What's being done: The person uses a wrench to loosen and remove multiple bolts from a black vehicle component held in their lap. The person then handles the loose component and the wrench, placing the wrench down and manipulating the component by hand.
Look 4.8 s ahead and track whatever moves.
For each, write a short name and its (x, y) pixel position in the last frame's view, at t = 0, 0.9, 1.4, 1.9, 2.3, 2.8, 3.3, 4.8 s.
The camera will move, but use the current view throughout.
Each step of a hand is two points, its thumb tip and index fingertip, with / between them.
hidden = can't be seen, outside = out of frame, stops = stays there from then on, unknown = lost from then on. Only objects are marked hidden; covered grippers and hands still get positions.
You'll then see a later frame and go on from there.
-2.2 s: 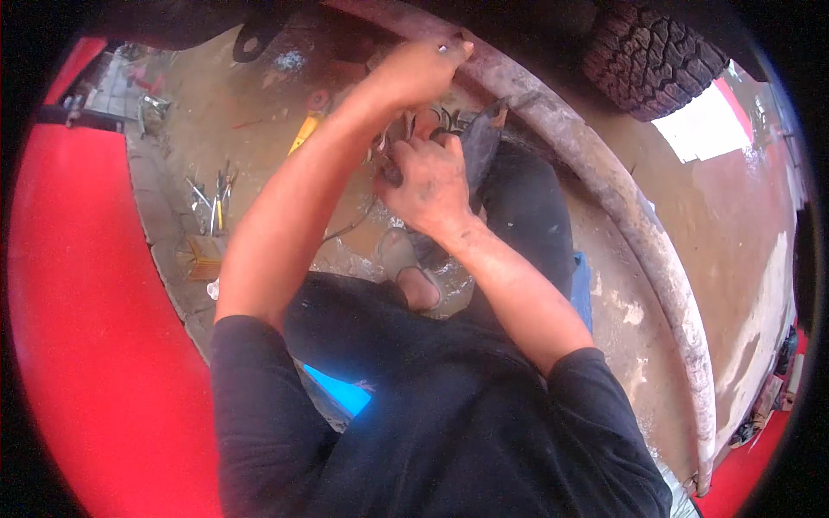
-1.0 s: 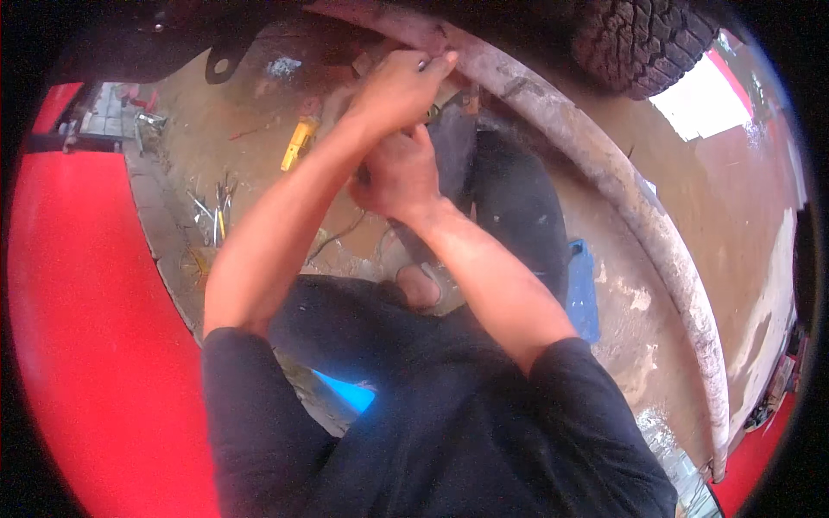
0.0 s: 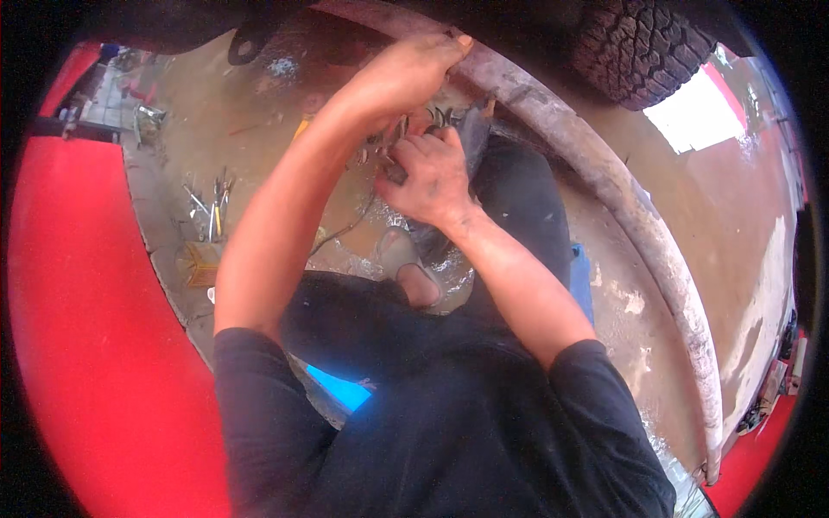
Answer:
silver ring wrench: (392, 135) (388, 135) (386, 135) (391, 135) (372, 163) (379, 136) (394, 126) (420, 171)
black vehicle component: (471, 140) (460, 127) (467, 133) (467, 134) (449, 128) (464, 137) (468, 142) (480, 127)
left hand: (465, 42)/(458, 66) (450, 216)/(408, 209) (460, 34)/(445, 60) (477, 46)/(450, 75) (428, 249)/(395, 239) (442, 26)/(443, 48) (463, 45)/(449, 69) (503, 294)/(464, 263)
right hand: (386, 177)/(398, 163) (387, 166)/(396, 153) (383, 174)/(394, 160) (380, 175)/(388, 155) (369, 174)/(378, 154) (375, 180)/(386, 158) (377, 181)/(391, 163) (404, 180)/(420, 168)

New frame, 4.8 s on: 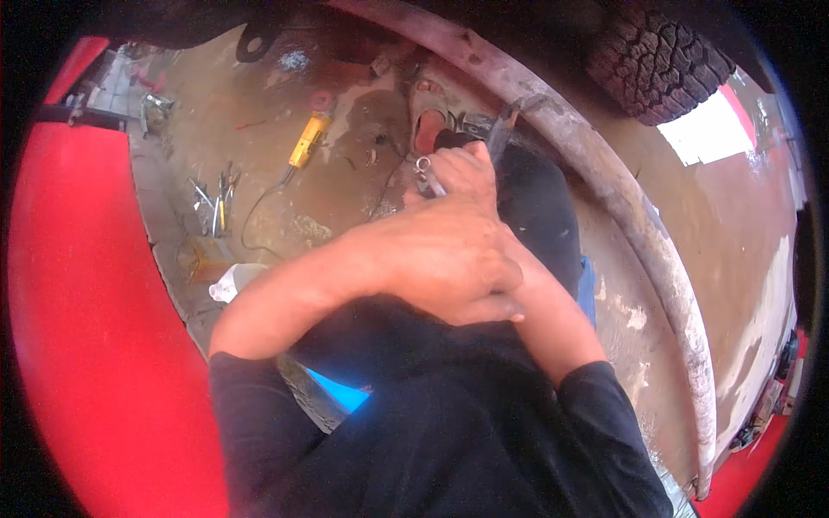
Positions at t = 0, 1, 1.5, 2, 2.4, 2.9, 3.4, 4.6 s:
silver ring wrench: (435, 186) hidden hidden hidden hidden hidden (503, 137) (432, 142)
black vehicle component: (497, 140) (499, 151) (500, 157) (433, 193) (437, 199) (453, 192) (469, 185) (487, 148)
left hand: (512, 317)/(475, 284) (597, 167)/(542, 169) (559, 95)/(512, 134) (586, 123)/(526, 135) (594, 148)/(525, 157) (583, 187)/(538, 176) (527, 117)/(534, 110) (436, 84)/(439, 78)
right hand: (416, 190)/(433, 179) (406, 220)/(419, 196) (415, 198)/(426, 181) (412, 201)/(415, 171) (410, 201)/(420, 165) (425, 191)/(434, 157) (450, 179)/(462, 178) (423, 192)/(441, 193)

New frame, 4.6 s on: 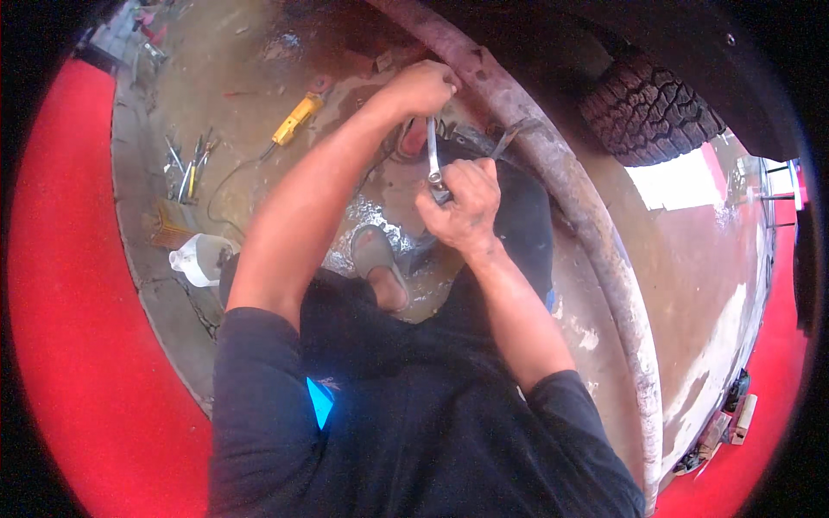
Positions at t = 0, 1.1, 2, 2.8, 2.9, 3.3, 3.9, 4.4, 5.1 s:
silver ring wrench: (431, 142) hidden hidden hidden hidden (403, 171) (360, 174) (369, 172) (382, 170)
black vehicle component: (495, 155) (483, 145) (469, 162) (485, 159) (475, 159) (473, 160) (484, 171) (487, 158) (484, 180)
left hand: (450, 88)/(452, 84) (472, 185)/(503, 161) (457, 165)/(482, 132) (496, 132)/(522, 114) (471, 160)/(503, 141) (393, 205)/(421, 187) (339, 152)/(342, 144) (493, 193)/(503, 172) (401, 112)/(415, 106)
right hand: (425, 185)/(444, 189) (407, 154)/(423, 144) (383, 169)/(395, 152) (396, 160)/(411, 141) (391, 167)/(405, 151) (389, 167)/(408, 157) (399, 193)/(418, 189) (380, 180)/(398, 156) (398, 199)/(417, 194)

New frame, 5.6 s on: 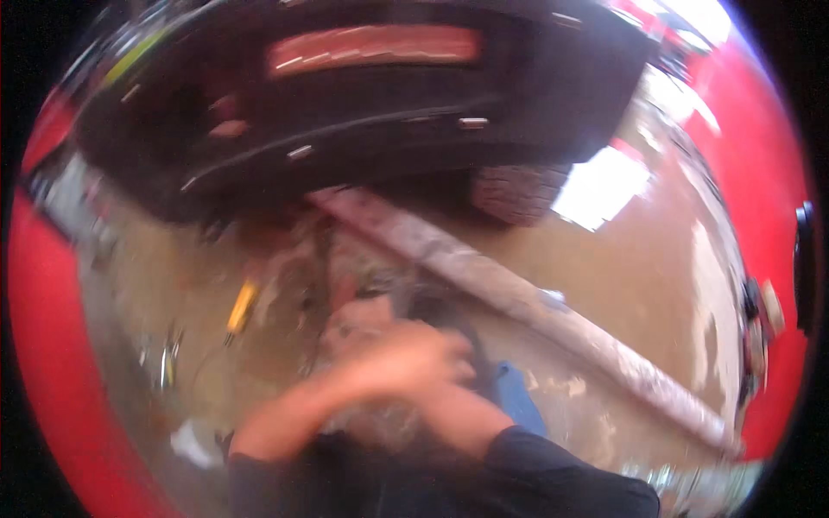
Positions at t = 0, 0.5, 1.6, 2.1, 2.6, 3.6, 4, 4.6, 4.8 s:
silver ring wrench: hidden hidden hidden hidden (330, 330) (352, 344) (352, 346) (340, 342) (337, 339)
left hand: (454, 370)/(453, 349) (432, 320)/(433, 297) (490, 269)/(484, 266) (467, 336)/(465, 317) (332, 372)/(336, 356) (378, 360)/(378, 347) (377, 372)/(378, 359) (353, 363)/(351, 352) (339, 357)/(341, 345)
right hand: (335, 332)/(345, 321) (381, 328)/(398, 316) (401, 321)/(424, 310) (375, 327)/(402, 315) (341, 321)/(350, 310) (332, 336)/(332, 309) (336, 335)/(329, 314) stops

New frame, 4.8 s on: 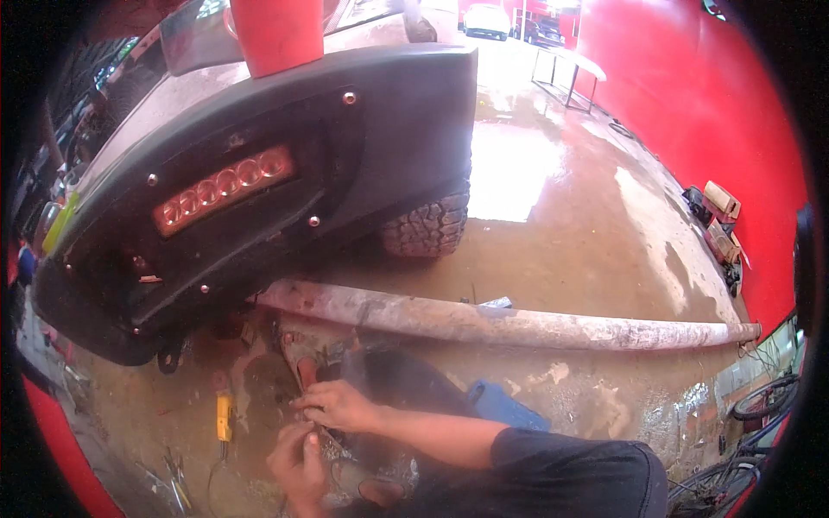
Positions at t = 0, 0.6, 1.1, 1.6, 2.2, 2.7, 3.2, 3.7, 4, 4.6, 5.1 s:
silver ring wrench: (304, 421) (292, 418) (296, 432) (316, 407) (314, 451) (296, 431) (305, 437) (332, 438) (306, 434) (294, 421) (298, 425)
left hand: (312, 435)/(311, 425) (308, 436)/(289, 418) (303, 447)/(288, 435) (309, 379)/(315, 358) (289, 457)/(288, 442) (298, 447)/(287, 448) (309, 451)/(294, 437) (314, 435)/(312, 418) (308, 440)/(303, 427) (289, 434)/(285, 422) (298, 440)/(289, 423)
right hand: (307, 413)/(297, 403) (301, 413)/(291, 404) (312, 428)/(300, 410) (327, 421)/(329, 412) (308, 423)/(305, 410) (308, 424)/(300, 407) (314, 424)/(305, 412) (343, 438)/(338, 428) (315, 429)/(310, 417) (303, 417)/(301, 406) (306, 416)/(303, 404)

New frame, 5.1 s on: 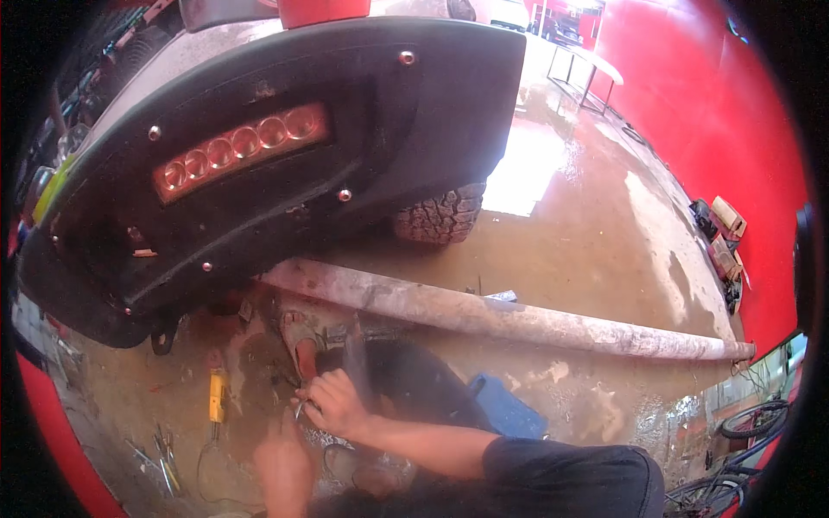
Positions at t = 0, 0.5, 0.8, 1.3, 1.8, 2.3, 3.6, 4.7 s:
silver ring wrench: (297, 413) (300, 413) (322, 411) (299, 399) (299, 418) (323, 392) (330, 402) (308, 400)
left hand: (296, 429)/(288, 411) (294, 427)/(292, 409) (308, 395)/(312, 366) (293, 377)/(296, 362) (285, 431)/(283, 412) (315, 407)/(313, 400) (325, 414)/(325, 395) (297, 408)/(292, 396)
right hand: (305, 404)/(304, 391) (309, 405)/(313, 397) (330, 413)/(339, 408) (309, 410)/(314, 403) (315, 408)/(316, 404) (342, 377)/(346, 370) (338, 403)/(341, 395) (319, 408)/(323, 399)

